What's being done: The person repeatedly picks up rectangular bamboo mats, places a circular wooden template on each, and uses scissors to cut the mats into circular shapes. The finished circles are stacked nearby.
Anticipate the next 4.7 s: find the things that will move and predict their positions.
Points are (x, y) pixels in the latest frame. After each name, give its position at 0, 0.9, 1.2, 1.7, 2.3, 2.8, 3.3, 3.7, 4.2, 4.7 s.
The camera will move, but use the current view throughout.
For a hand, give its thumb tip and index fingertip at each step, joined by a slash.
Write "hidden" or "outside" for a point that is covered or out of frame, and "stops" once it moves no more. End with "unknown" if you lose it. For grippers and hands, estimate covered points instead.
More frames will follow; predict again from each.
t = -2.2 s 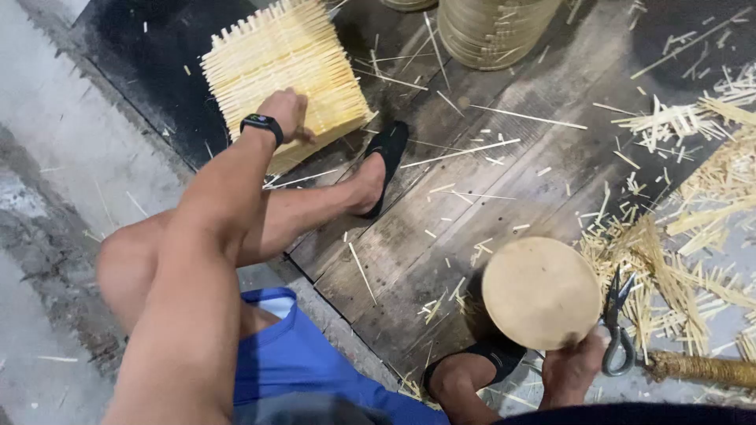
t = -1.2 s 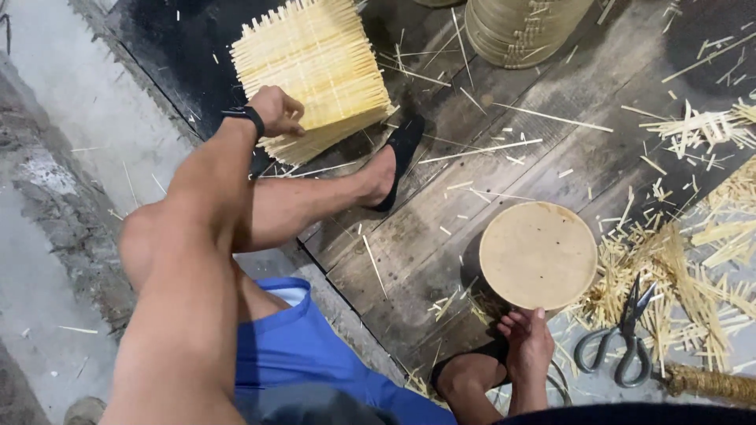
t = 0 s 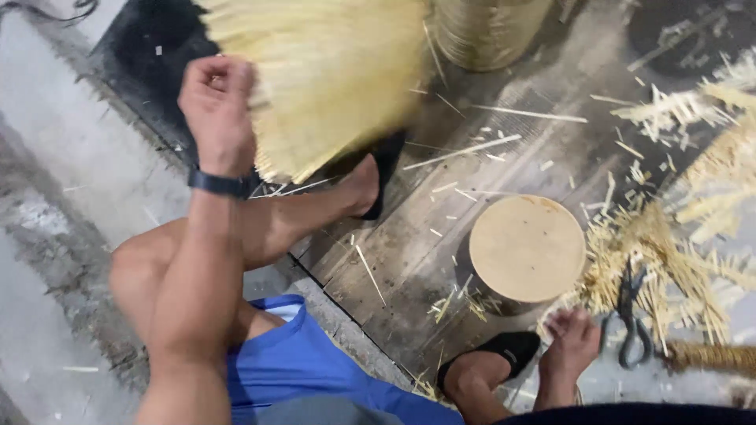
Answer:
woven bamboo mat: (325, 77) (546, 271) (541, 265) (571, 283) (550, 288) stops
thin bamboo hoop: hidden outside outside outside (746, 385) outside (661, 320) (626, 354) (570, 281) (516, 279)
left hand: (244, 71)/(235, 68) (488, 238)/(485, 227) (490, 240)/(485, 227) (517, 243)/(525, 202) (656, 351)/(664, 364) (659, 314)/(586, 346) (562, 219)/(573, 253) (595, 245)/(570, 261) (529, 214)/(527, 212) (476, 237)/(477, 226)
right hand: (581, 313)/(575, 309) (567, 308)/(580, 302) (591, 365)/(607, 369) outside (686, 413)/outside (608, 359)/(620, 359) outside/(736, 359) (729, 344)/(683, 369) (617, 330)/(630, 328) (552, 321)/(558, 319)

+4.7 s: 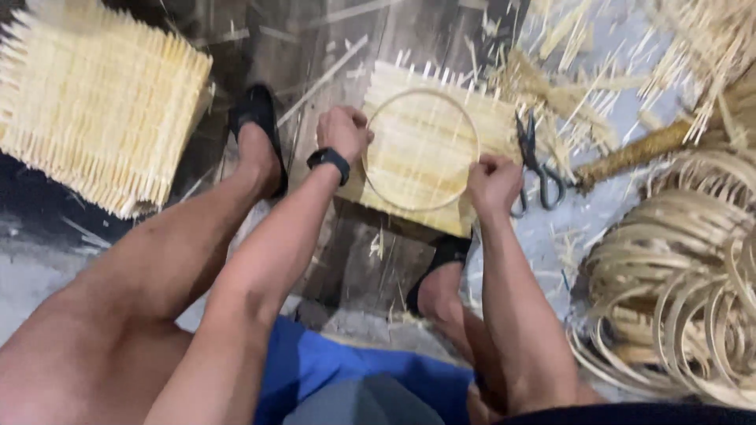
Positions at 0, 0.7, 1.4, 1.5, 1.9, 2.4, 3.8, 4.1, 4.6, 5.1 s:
round wooden template with handle: hidden hidden hidden hidden hidden hidden (402, 141) (400, 129) (409, 146) (430, 142)
woven bamboo mat: (428, 144) (428, 144) (428, 144) (436, 142) (456, 109) (457, 106) (445, 114) (439, 85) (438, 126) (455, 120)
thin bamboo hoop: (421, 150) (424, 153) (417, 170) (427, 161) (436, 136) (447, 131) (404, 137) (404, 124) (409, 144) (433, 137)
black metal scissors: (532, 165) (532, 165) (532, 165) (532, 165) (532, 165) (532, 165) (522, 164) (522, 171) (532, 203) (493, 175)
left hand: (370, 130)/(365, 118) (373, 130)/(368, 118) (365, 126)/(365, 120) (403, 112)/(401, 100) (442, 86)/(438, 87) (447, 78)/(435, 83) (406, 167)/(383, 112) (417, 159)/(424, 102) (407, 175)/(443, 155) (454, 168)/(418, 110)
right hand: (476, 167)/(480, 161) (480, 161)/(486, 157) (452, 180)/(473, 163) (390, 202)/(412, 163) (380, 193)/(394, 157) (447, 129)/(473, 112) (515, 203)/(539, 187) (517, 204)/(527, 193) (533, 200)/(539, 201) (485, 196)/(506, 182)

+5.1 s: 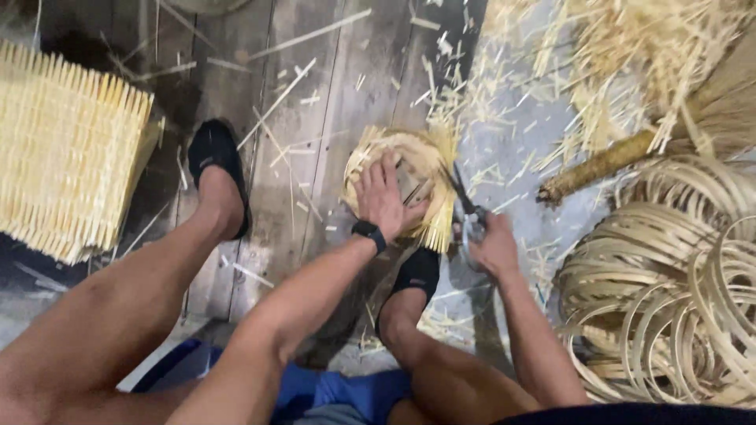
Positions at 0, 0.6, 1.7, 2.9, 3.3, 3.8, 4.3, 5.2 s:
woven bamboo mat: (408, 183) (409, 187) (398, 175) (387, 175) (390, 180) (401, 178) (401, 185) (392, 189)
black metal scissors: (468, 207) (472, 197) (467, 184) stops
left hand: (425, 204)/(386, 149) (424, 214)/(410, 145) (409, 205)/(421, 155) (413, 204)/(381, 145) (414, 214)/(407, 150) (416, 223)/(412, 155) (392, 225)/(427, 176) (412, 228)/(429, 180)
right hand: (459, 229)/(481, 212) (479, 210)/(495, 205) (471, 206)/(495, 195) (471, 196)/(491, 192) (476, 199)/(492, 194) (467, 201)/(489, 191) (467, 204)/(488, 196) (467, 194)/(480, 182)

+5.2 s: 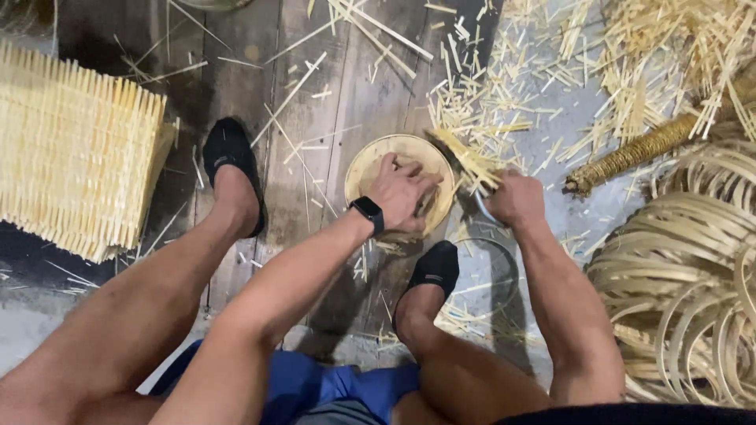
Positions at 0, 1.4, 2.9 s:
round wooden template with handle: (399, 185) (403, 203) (448, 185)
woven bamboo mat: (399, 185) (403, 200) (451, 161)
thin bamboo hoop: (399, 185) (403, 202) (448, 165)
black metal scissors: (470, 179) (544, 192) (544, 192)
left hand: (421, 224)/(438, 175) (363, 174)/(355, 175) (413, 180)/(419, 161)
right hand: (480, 187)/(493, 174) (448, 221)/(451, 224) (454, 201)/(454, 180)

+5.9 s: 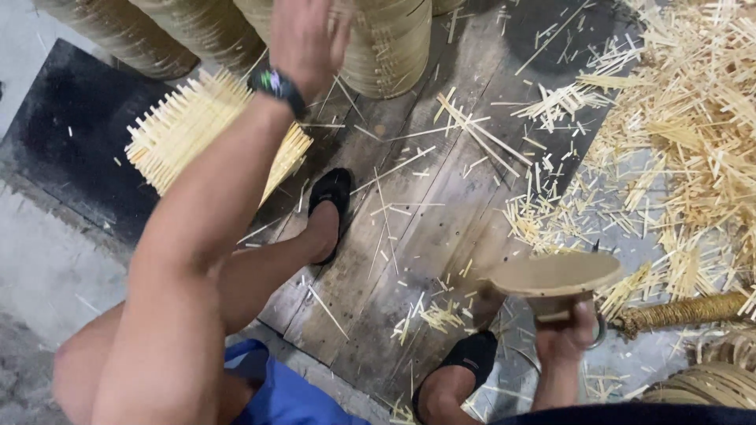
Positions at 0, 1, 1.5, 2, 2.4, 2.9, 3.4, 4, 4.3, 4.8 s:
round wooden template with handle: (555, 281) (486, 241) hidden hidden hidden hidden hidden hidden hidden hidden
woven bamboo mat: (213, 136) (398, 143) (487, 241) (485, 244) (480, 236) (503, 237) stops
thin bamboo hoop: (508, 380) (508, 380) (508, 381) (507, 383) (507, 384) (649, 318) (586, 281) (554, 281) (550, 276) (506, 327)
right hand: (573, 299)/(573, 279) (519, 282)/(502, 280) (514, 285)/(524, 279) (533, 297)/(544, 291) (529, 394)/(551, 402) (662, 385)/(664, 394) (603, 347)/(611, 348) (625, 318)/(599, 301) (615, 312)/(602, 296) (511, 288)/(521, 277)

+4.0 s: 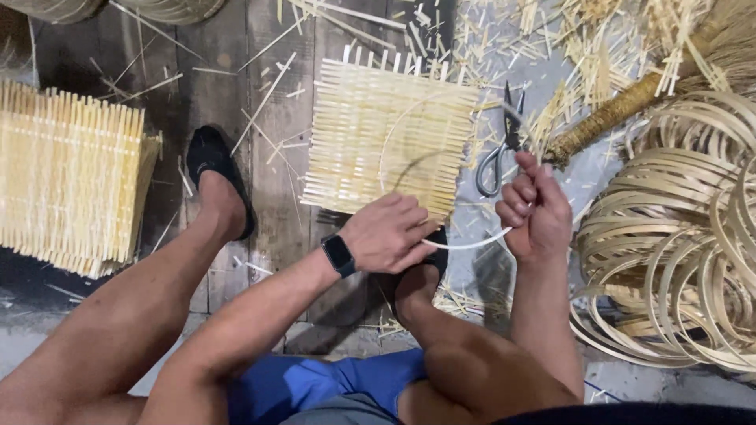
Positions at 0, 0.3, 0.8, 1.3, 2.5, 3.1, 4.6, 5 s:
thin bamboo hoop: (458, 169) (456, 161) (419, 248) (437, 200) (404, 139) (388, 153) (386, 174) (392, 163)
left hand: (435, 248)/(426, 225) (380, 141)/(400, 144) (408, 129)/(412, 194) (387, 137)/(409, 167) (327, 114)/(323, 116) (329, 139)/(321, 135) (347, 135)/(336, 120) (399, 114)/(399, 109)
right hand: (551, 166)/(521, 159) (539, 165)/(523, 152) (415, 198)/(417, 184) (463, 155)/(472, 137) (473, 156)/(487, 151) (446, 156)/(452, 152) (404, 195)/(427, 170) (352, 220)/(357, 182)

